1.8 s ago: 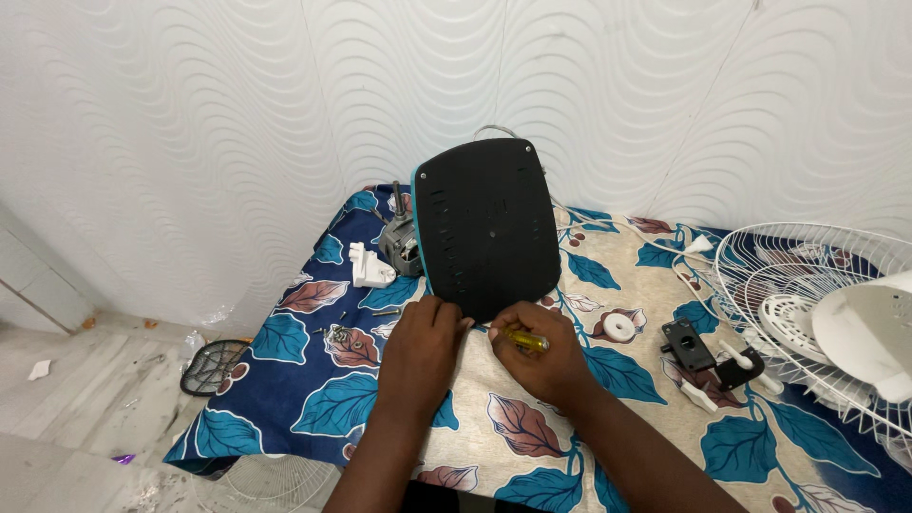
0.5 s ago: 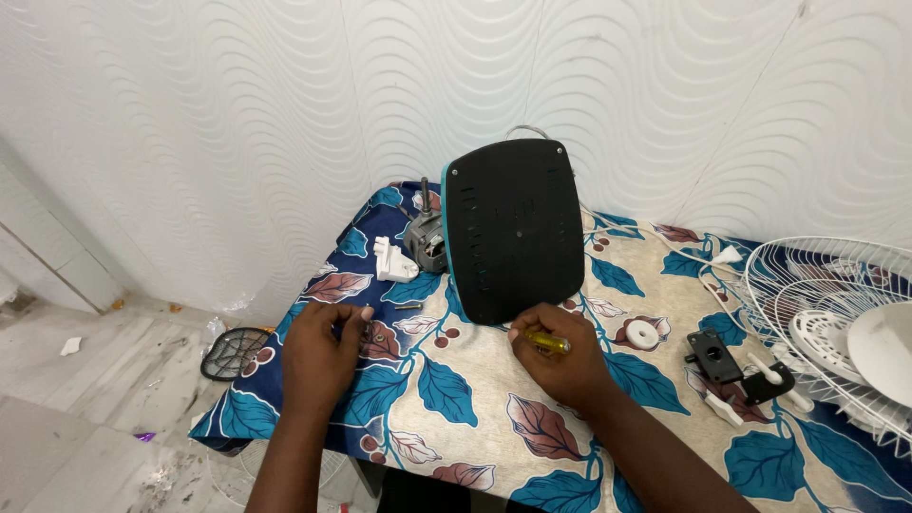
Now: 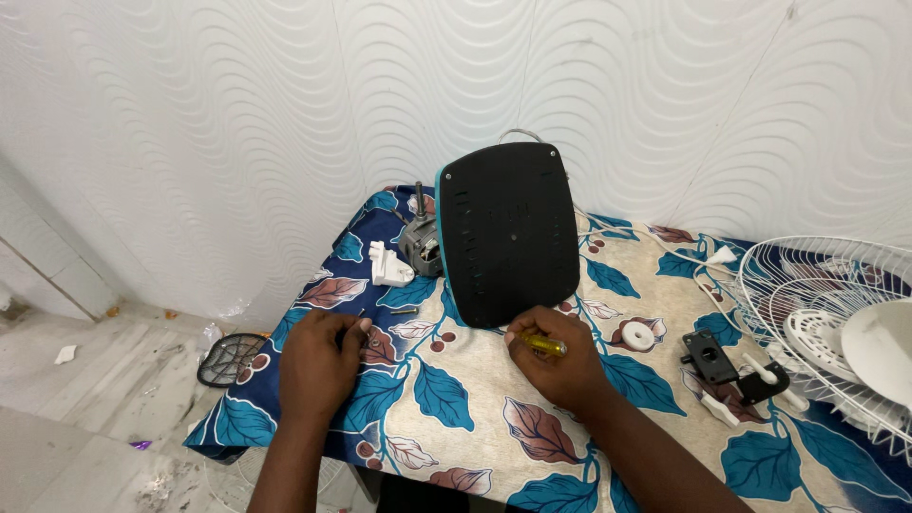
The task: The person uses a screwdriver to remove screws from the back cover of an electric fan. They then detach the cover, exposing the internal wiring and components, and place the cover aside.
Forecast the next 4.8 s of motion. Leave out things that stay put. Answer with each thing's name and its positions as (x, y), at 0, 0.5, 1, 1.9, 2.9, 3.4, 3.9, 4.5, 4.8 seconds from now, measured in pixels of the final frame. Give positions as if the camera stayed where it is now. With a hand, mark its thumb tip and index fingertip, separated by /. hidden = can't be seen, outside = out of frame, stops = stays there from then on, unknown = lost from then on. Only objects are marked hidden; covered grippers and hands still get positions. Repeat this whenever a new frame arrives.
yellow-handled screwdriver: (536, 341) (540, 336) (546, 330) (561, 318) (569, 315) (569, 315) (569, 315) (584, 302) (604, 253)
left hand: (368, 321)/(358, 327) (382, 309)/(370, 307) (468, 281)/(449, 266) (471, 268)/(460, 266) (462, 269)/(465, 266) (464, 266)/(466, 268) (464, 264)/(465, 261) (466, 264)/(472, 267) (468, 266)/(468, 271)
right hand: (507, 341)/(513, 336) (507, 333)/(519, 326) (512, 324)/(521, 325) (526, 306)/(536, 317) (543, 299)/(543, 313) (543, 302)/(543, 313) (544, 302)/(543, 311) (560, 285)/(560, 293) (578, 240)/(583, 238)

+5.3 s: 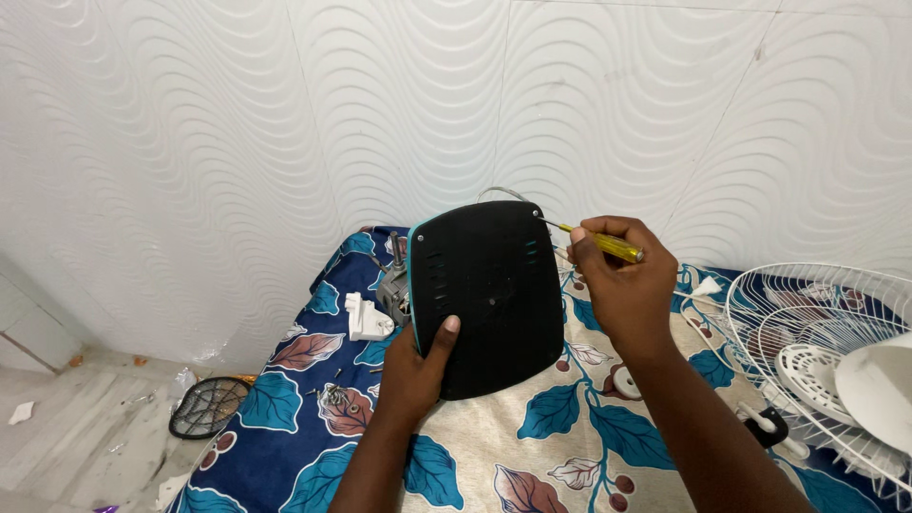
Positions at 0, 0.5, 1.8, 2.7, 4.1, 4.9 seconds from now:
yellow-handled screwdriver: (601, 241) (598, 233) (588, 218) (590, 211) (593, 215) (591, 221)
right hand: (576, 234)/(581, 225) (570, 227)/(576, 222) (557, 216)/(577, 226) (562, 210)/(570, 210) (566, 201)/(577, 223) (558, 212)/(580, 230)

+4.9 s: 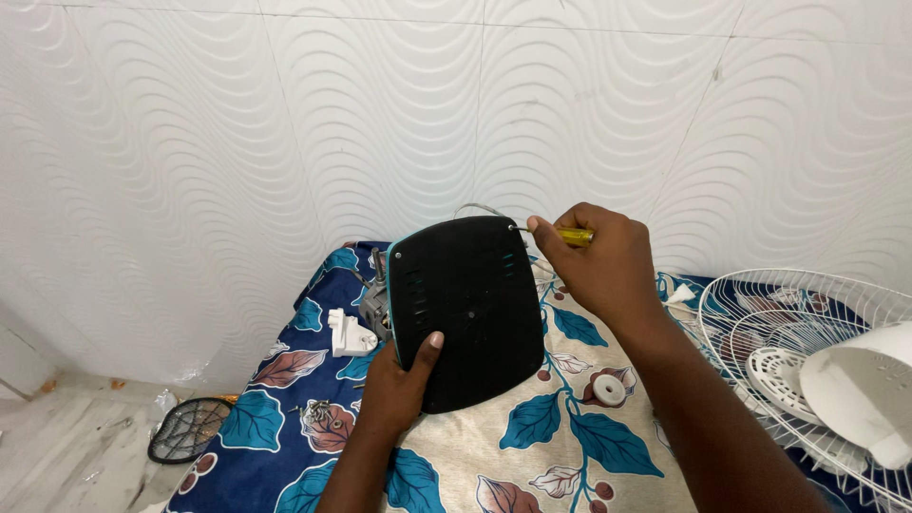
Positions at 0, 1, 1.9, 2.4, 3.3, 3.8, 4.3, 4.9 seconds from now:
yellow-handled screwdriver: (563, 234) (556, 236) (552, 240) (557, 233) (560, 242) (571, 234) (548, 240) (531, 243)
right hand: (531, 226)/(553, 243) (528, 240)/(536, 222) (528, 244)/(534, 226) (532, 236)/(530, 226) (528, 235)/(536, 231) (542, 234)/(545, 231) (513, 238)/(518, 233) (509, 232)/(515, 228)

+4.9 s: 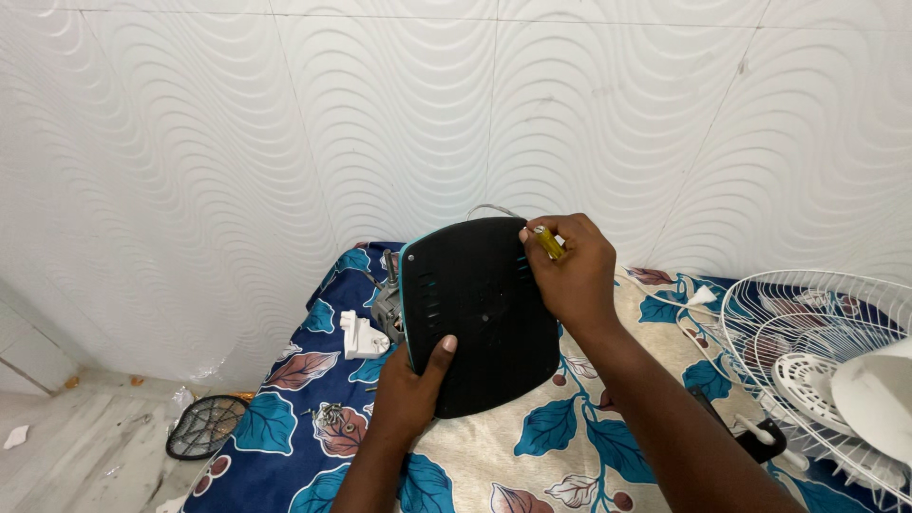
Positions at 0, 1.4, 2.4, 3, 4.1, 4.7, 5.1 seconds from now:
yellow-handled screwdriver: (549, 244) (537, 239) (540, 277) (519, 336) (461, 368) (389, 408) (386, 406)
small silver screw: (524, 229) hidden (507, 277) (473, 346) (415, 379) hidden hidden
left hand: (452, 336)/(451, 345) (454, 351)/(454, 319) (471, 358)/(469, 327) (470, 357)/(463, 332) (415, 392)/(407, 384) (334, 429)/(326, 422) (331, 434)/(324, 426)
right hand: (525, 232)/(532, 228) (530, 242)/(538, 227) (505, 277)/(508, 281) (483, 346)/(482, 348) (420, 375)/(419, 380) (365, 421)/(361, 419) (373, 422)/(365, 406)

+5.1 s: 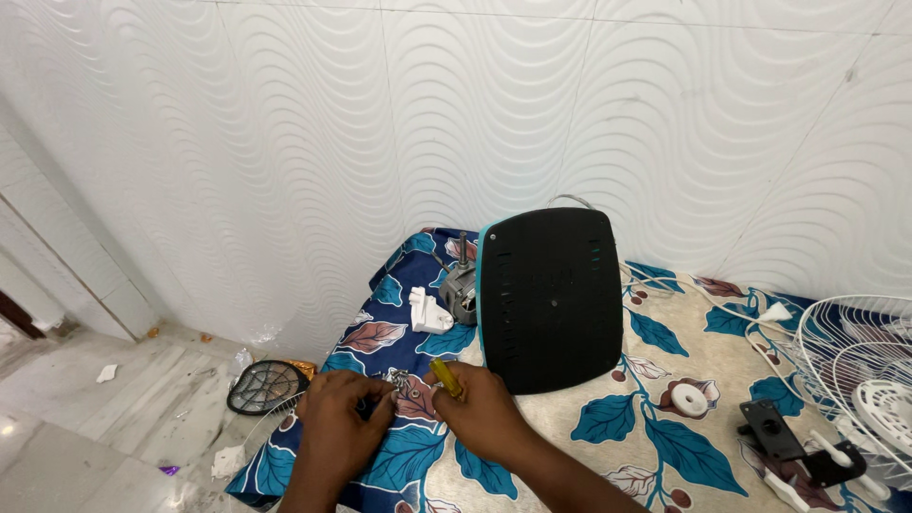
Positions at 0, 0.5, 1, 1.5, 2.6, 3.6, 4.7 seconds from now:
yellow-handled screwdriver: (446, 379) (445, 380) (457, 378) (499, 373) (540, 356) (569, 308) (543, 257)
left hand: (393, 398)/(387, 390) (395, 399)/(390, 390) (390, 395)/(384, 385) (432, 375)/(423, 356) (508, 329)/(497, 292) (498, 309)/(508, 297) (511, 314)/(514, 300)
right hand: (434, 391)/(425, 376) (430, 392)/(424, 381) (438, 389)/(431, 386) (476, 373)/(468, 380) (527, 344)/(511, 359) (548, 296)/(544, 291) (518, 257)/(531, 241)

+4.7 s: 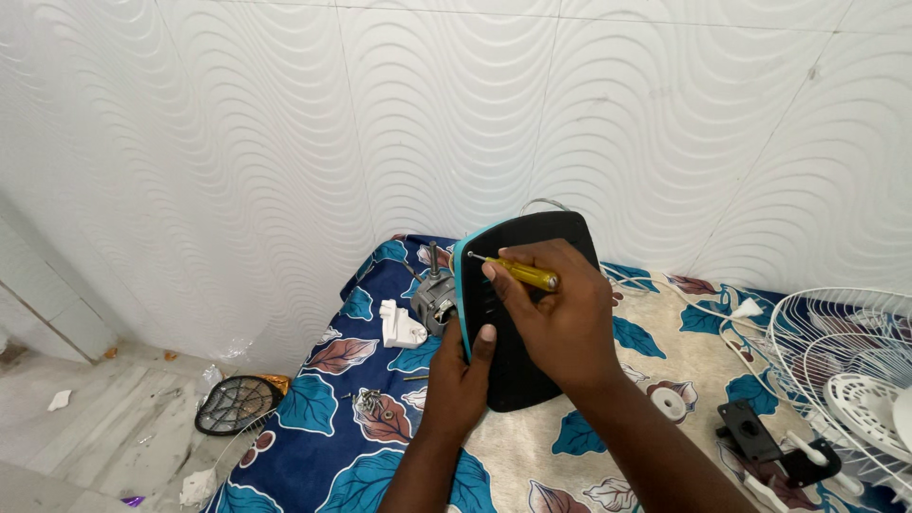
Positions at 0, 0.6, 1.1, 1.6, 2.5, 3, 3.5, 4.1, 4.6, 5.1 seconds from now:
yellow-handled screwdriver: (519, 271) (516, 264) (511, 272) (505, 267) (502, 272) (500, 275) (497, 271) (501, 275) (503, 276) (515, 286)
right hand: (493, 272)/(507, 254) (488, 264)/(517, 254) (488, 277)/(495, 257) (477, 270)/(490, 259) (506, 285)/(508, 266) (493, 290)/(492, 266) (496, 287)/(477, 245) (481, 282)/(490, 241) (491, 288)/(495, 245) (506, 298)/(503, 262)

